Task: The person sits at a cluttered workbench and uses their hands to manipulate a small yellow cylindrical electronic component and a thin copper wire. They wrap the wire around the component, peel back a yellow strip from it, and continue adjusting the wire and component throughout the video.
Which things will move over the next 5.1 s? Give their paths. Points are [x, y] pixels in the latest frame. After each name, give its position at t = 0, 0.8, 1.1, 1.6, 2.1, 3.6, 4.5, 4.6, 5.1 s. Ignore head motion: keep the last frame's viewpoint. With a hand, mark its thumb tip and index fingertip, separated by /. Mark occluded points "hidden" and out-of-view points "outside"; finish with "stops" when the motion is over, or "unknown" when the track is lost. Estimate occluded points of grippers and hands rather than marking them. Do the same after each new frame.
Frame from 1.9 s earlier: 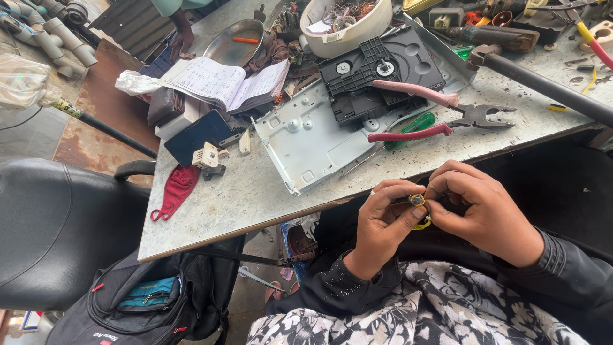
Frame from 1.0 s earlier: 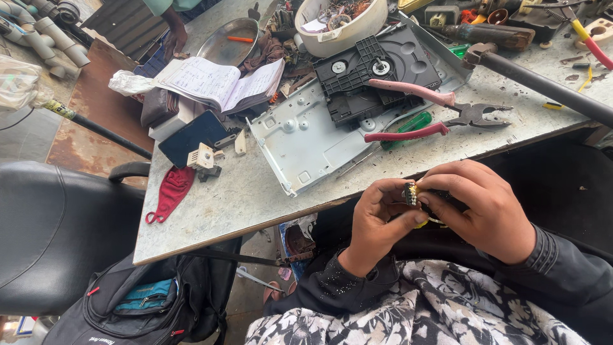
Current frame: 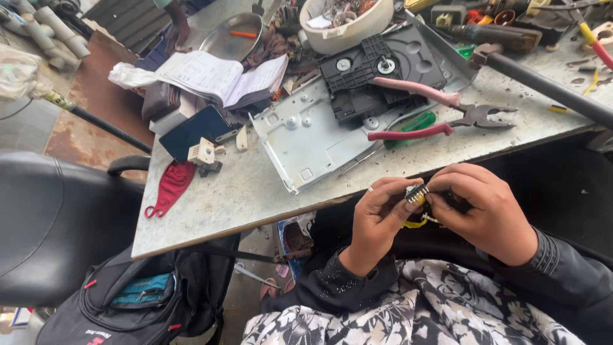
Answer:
small yellow transformer component: [418, 195] [408, 197] [412, 198] [417, 200] [420, 208] [409, 197] [406, 200] stops
left hand: [411, 203]/[418, 185] [417, 207]/[414, 184] [419, 208]/[417, 187] [421, 209]/[421, 187] [423, 217]/[423, 195] [409, 206]/[407, 182] [404, 207]/[404, 180] [400, 206]/[401, 180] [406, 210]/[404, 185]
right hand: [431, 202]/[433, 187] [427, 203]/[427, 189] [432, 209]/[426, 191] [431, 212]/[430, 191] [429, 220]/[431, 202] [424, 215]/[424, 190] [421, 218]/[424, 202] [420, 218]/[422, 201] [424, 213]/[429, 201]

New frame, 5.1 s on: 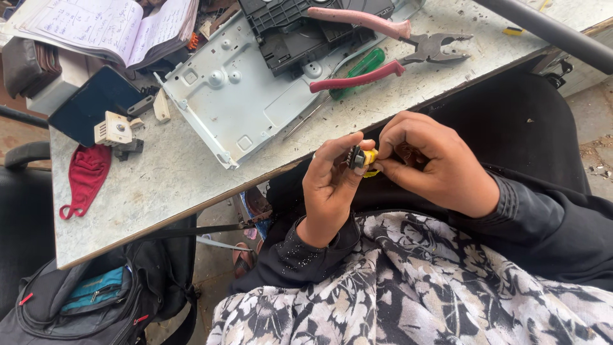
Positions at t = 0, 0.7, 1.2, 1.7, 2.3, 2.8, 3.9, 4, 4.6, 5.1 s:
small yellow transformer component: [362, 157] [367, 169] [367, 172] [365, 171] [373, 173] [365, 163] [365, 171] [365, 171] [363, 167] [374, 166]
thin copper wire bundle: [408, 154] [409, 165] [411, 166] [413, 165] [408, 166] hidden [409, 165] [409, 164] [413, 163] [409, 166]
left hand: [362, 166]/[357, 137] [364, 171]/[363, 152] [365, 175]/[360, 156] [362, 174]/[358, 154] [371, 173]/[369, 157] [362, 169]/[356, 147] [363, 175]/[360, 156] [363, 175]/[361, 154] [362, 172]/[358, 149] [375, 170]/[369, 146]

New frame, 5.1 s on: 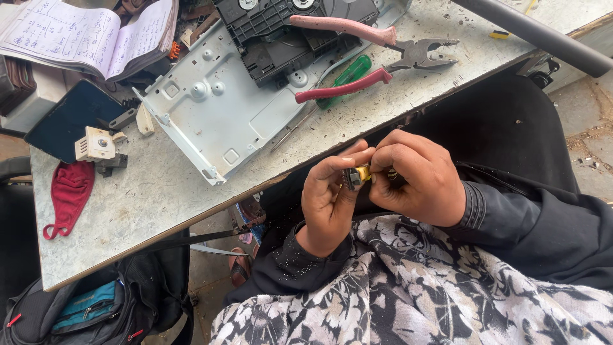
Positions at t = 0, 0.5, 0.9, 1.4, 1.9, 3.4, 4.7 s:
small yellow transformer component: [357, 176] [334, 166] [348, 174] [324, 162] [304, 162] [357, 188] [360, 183]
thin copper wire bundle: [392, 175] hidden hidden hidden [408, 173] [393, 181] [400, 178]
left hand: [358, 180]/[351, 156] [340, 173]/[323, 151] [348, 181]/[339, 163] [336, 164]/[309, 159] [301, 171]/[294, 148] [353, 184]/[363, 180] [359, 186]/[362, 178]
right hand: [377, 175]/[377, 162] [367, 183]/[367, 149] [366, 180]/[370, 164] [365, 229]/[365, 221] [380, 182]/[382, 172] [369, 187]/[368, 172] [373, 184]/[371, 171]

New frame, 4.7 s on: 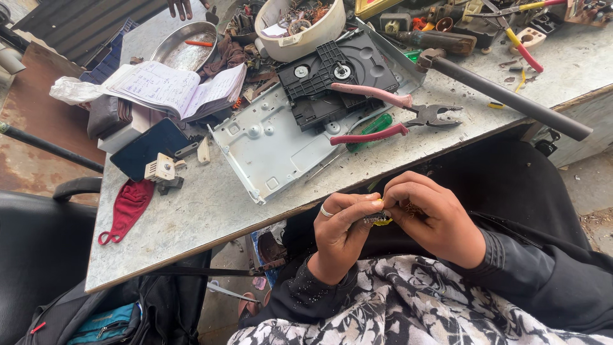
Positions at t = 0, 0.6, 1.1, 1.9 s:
left hand: [377, 213]/[379, 204] [380, 214]/[379, 205] [384, 220]/[386, 209] [386, 225]/[373, 216]

